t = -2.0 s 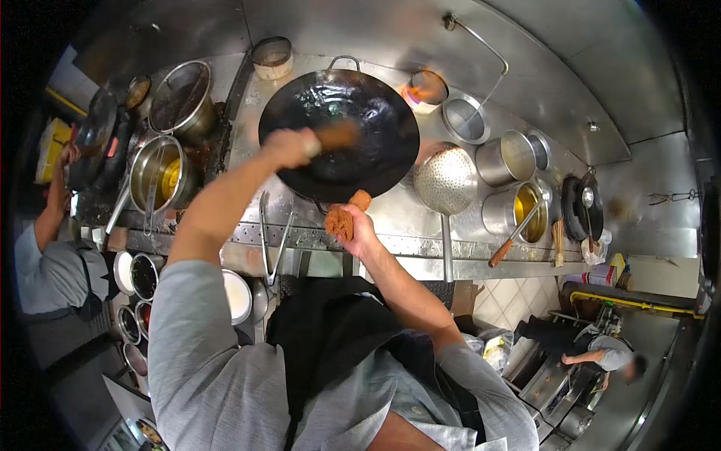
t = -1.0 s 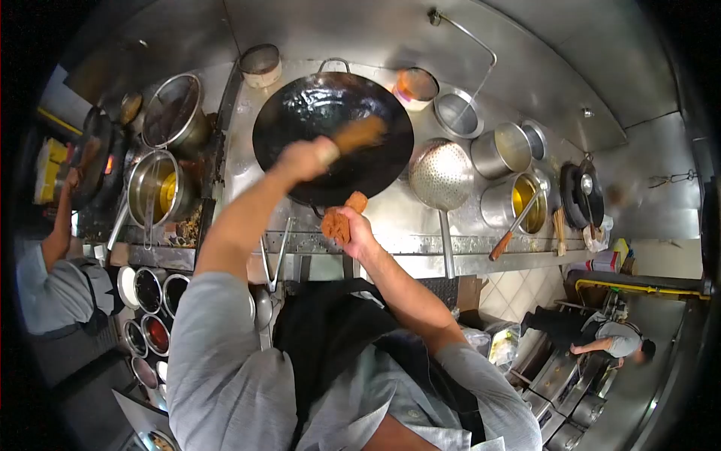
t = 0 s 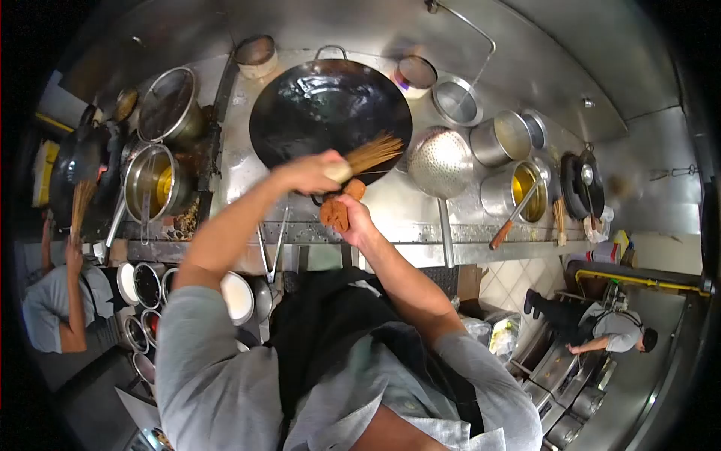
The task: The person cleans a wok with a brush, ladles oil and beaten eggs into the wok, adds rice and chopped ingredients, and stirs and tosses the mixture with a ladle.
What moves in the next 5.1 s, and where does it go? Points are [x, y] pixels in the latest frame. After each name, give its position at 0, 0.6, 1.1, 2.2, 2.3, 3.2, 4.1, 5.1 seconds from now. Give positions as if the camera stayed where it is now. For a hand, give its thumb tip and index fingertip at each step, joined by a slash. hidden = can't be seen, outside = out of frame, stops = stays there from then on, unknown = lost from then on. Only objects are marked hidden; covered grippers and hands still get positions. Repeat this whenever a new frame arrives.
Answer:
bamboo wok brush: [360, 159] [315, 136] [247, 211] [246, 220] stops
orange cloth: [339, 207] [340, 208] [413, 258] [501, 337] [502, 333] [431, 287] [372, 257] [372, 257]
long steel ladle with wooden handle: [520, 207] [520, 207] [520, 207] [540, 246] [538, 249] [460, 226] [307, 284] outside
left hand: [337, 188]/[340, 164] [298, 154]/[298, 132] [267, 247]/[245, 229] [523, 278]/[518, 252] [522, 279]/[515, 254] [414, 277]/[430, 257] [340, 330]/[318, 301] outside
right hand: [337, 196]/[331, 199] [338, 196]/[331, 198] [424, 250]/[409, 247] [515, 335]/[506, 329] [516, 331]/[507, 324] [434, 287]/[432, 277] [390, 270]/[393, 254] [328, 420]/[329, 415]

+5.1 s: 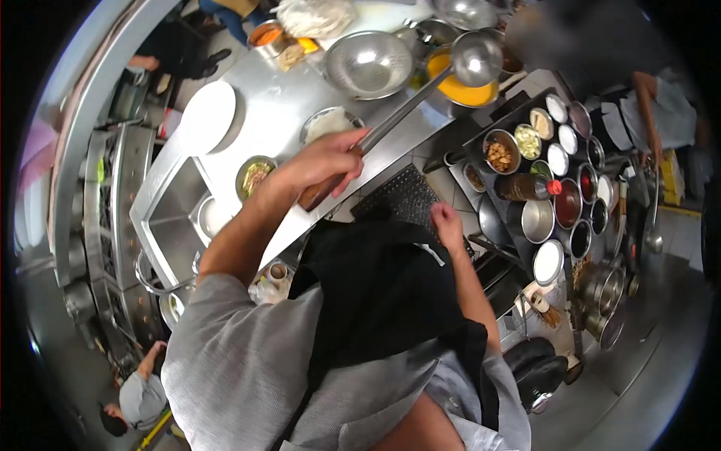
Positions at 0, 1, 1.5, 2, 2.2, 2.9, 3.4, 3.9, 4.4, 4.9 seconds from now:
long steel ladle with wooden handle: [403, 113] [446, 96] [456, 106] [466, 120] [486, 153] [502, 332] [558, 425] [560, 395] [550, 386] [543, 394]
left hand: [361, 169]/[385, 138] [385, 140]/[399, 121] [384, 131]/[402, 130] [387, 130]/[409, 132] [396, 139]/[409, 147] [421, 323]/[432, 316] [549, 380]/[543, 378] [549, 373]/[549, 374] [538, 352]/[544, 354] [532, 355]/[540, 356]
right hand: [432, 209]/[432, 214] [434, 312]/[436, 313] [441, 288]/[441, 286] [427, 309]/[426, 306] [425, 322]/[425, 317] [414, 336]/[413, 332] [415, 349]/[412, 346] [389, 329]/[383, 327] [401, 332]/[397, 330] [389, 329]/[387, 324]

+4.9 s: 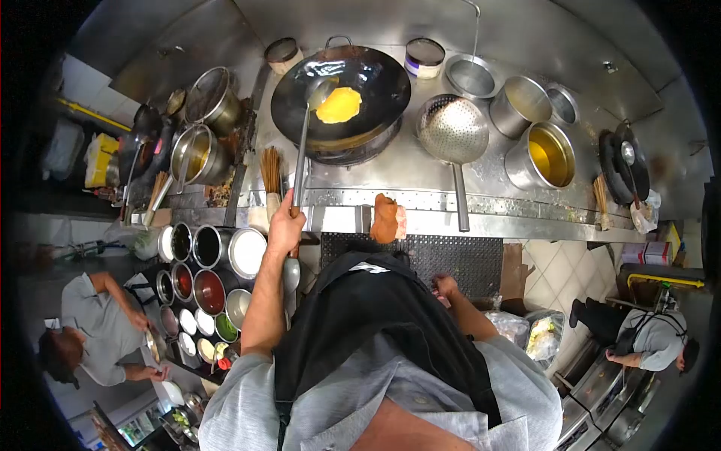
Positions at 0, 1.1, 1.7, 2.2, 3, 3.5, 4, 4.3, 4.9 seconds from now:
long steel ladle with wooden handle: [302, 156] [283, 161] [287, 162] [285, 164] [294, 137] [279, 146] [281, 167] [283, 164] [297, 135]
left hand: [300, 215]/[291, 193] [271, 222]/[266, 198] [273, 222]/[269, 198] [268, 226]/[266, 199] [281, 178]/[280, 158] [285, 215]/[284, 205] [285, 230]/[283, 219] [279, 227]/[278, 212] [287, 173]/[283, 151]
right hand: [433, 282]/[431, 285] [418, 275]/[418, 278] [423, 280]/[421, 282] [423, 281]/[420, 281] [425, 285]/[423, 285] [422, 289]/[423, 288] [422, 275]/[421, 275] [425, 282]/[425, 282] [426, 284]/[424, 285]

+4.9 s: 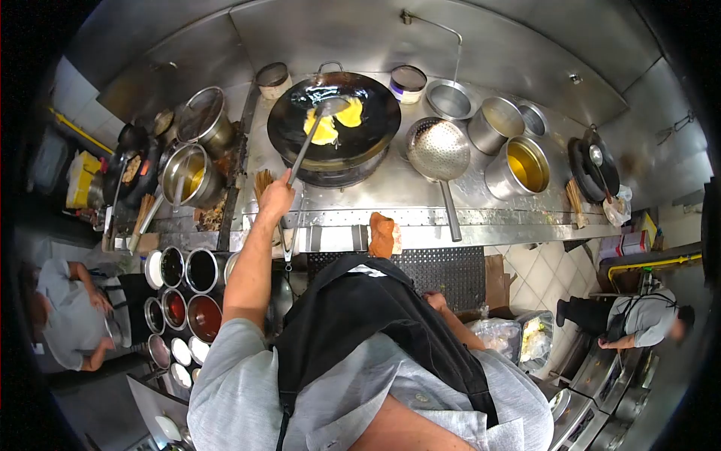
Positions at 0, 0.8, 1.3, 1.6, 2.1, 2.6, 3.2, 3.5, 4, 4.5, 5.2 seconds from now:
long steel ladle with wooden handle: [302, 154] [298, 180] [291, 172] [294, 182] [292, 182] [300, 153] [299, 156] [303, 168] [302, 173] [298, 172] [298, 150]
left hand: [292, 191]/[287, 170] [279, 221]/[280, 201] [282, 222]/[275, 199] [292, 242]/[284, 219] [283, 239]/[277, 217] [288, 189]/[287, 167] [290, 191]/[288, 170] [286, 203]/[289, 183] [285, 215]/[284, 190] [281, 209]/[282, 185] [291, 191]/[286, 170]
right hand: [424, 295]/[422, 296] [421, 293]/[418, 295] [422, 297]/[420, 299] [422, 294]/[420, 298] [420, 286]/[418, 289] [422, 294]/[420, 292] [425, 300]/[424, 301] [422, 294]/[420, 294] [428, 296]/[426, 299] [423, 286]/[422, 287] [415, 275]/[413, 276]

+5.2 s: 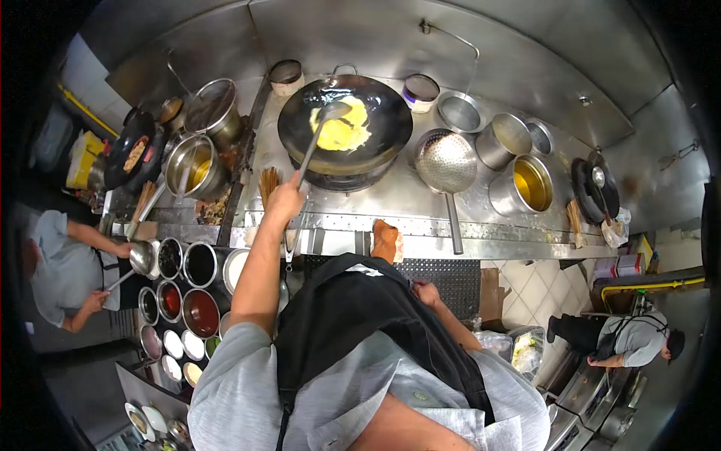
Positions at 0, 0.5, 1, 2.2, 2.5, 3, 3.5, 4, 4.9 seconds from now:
black wok: [345, 125] [345, 125] [347, 139] [350, 139] [349, 139] [352, 140] [345, 127] [352, 147] [348, 137]
long steel ladle with wooden handle: [310, 152] [310, 164] [290, 184] [290, 188] [300, 187] [298, 196] [283, 174] [269, 161] [271, 156]
left hand: [299, 192]/[296, 171] [301, 200]/[297, 178] [248, 235]/[255, 204] [262, 239]/[262, 211] [276, 223]/[281, 194] [260, 249]/[265, 217] [272, 235]/[262, 211] [250, 239]/[242, 208] [260, 243]/[248, 210]
right hand: [414, 285]/[412, 285] [343, 191]/[343, 178] [351, 194]/[356, 193] [352, 202]/[357, 202] [347, 196]/[353, 198] [351, 195]/[356, 194] [346, 184]/[349, 183] [356, 199]/[361, 198] [347, 196]/[351, 196]

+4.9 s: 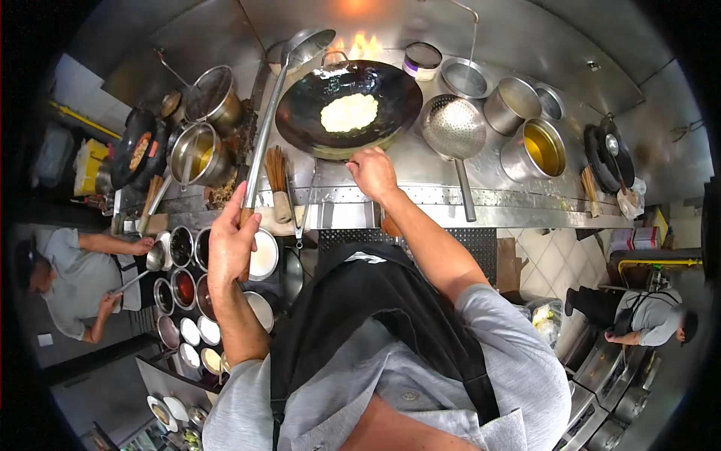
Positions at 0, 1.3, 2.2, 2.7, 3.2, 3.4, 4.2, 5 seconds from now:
black wok: [349, 108] [353, 130] [346, 99] stops
long steel ladle with wooden handle: [265, 130] [257, 122] [325, 104] [469, 118] [416, 90] [355, 81] [271, 132] [307, 144]
small steel rice bowl: hidden hidden hidden outside [398, 430] [465, 349] [344, 54] outside
left hand: [259, 217]/[246, 186] [248, 219]/[235, 184] [309, 190]/[299, 152] [439, 167]/[447, 152] [391, 147]/[395, 129] [341, 133]/[346, 118] [285, 209]/[269, 187] [284, 176]/[289, 149]
right hand: [349, 165]/[355, 165] [359, 214]/[363, 212] [384, 219]/[383, 207] [399, 421]/[400, 415] [382, 428]/[384, 424] [451, 368]/[456, 363] [364, 60]/[362, 57] outside

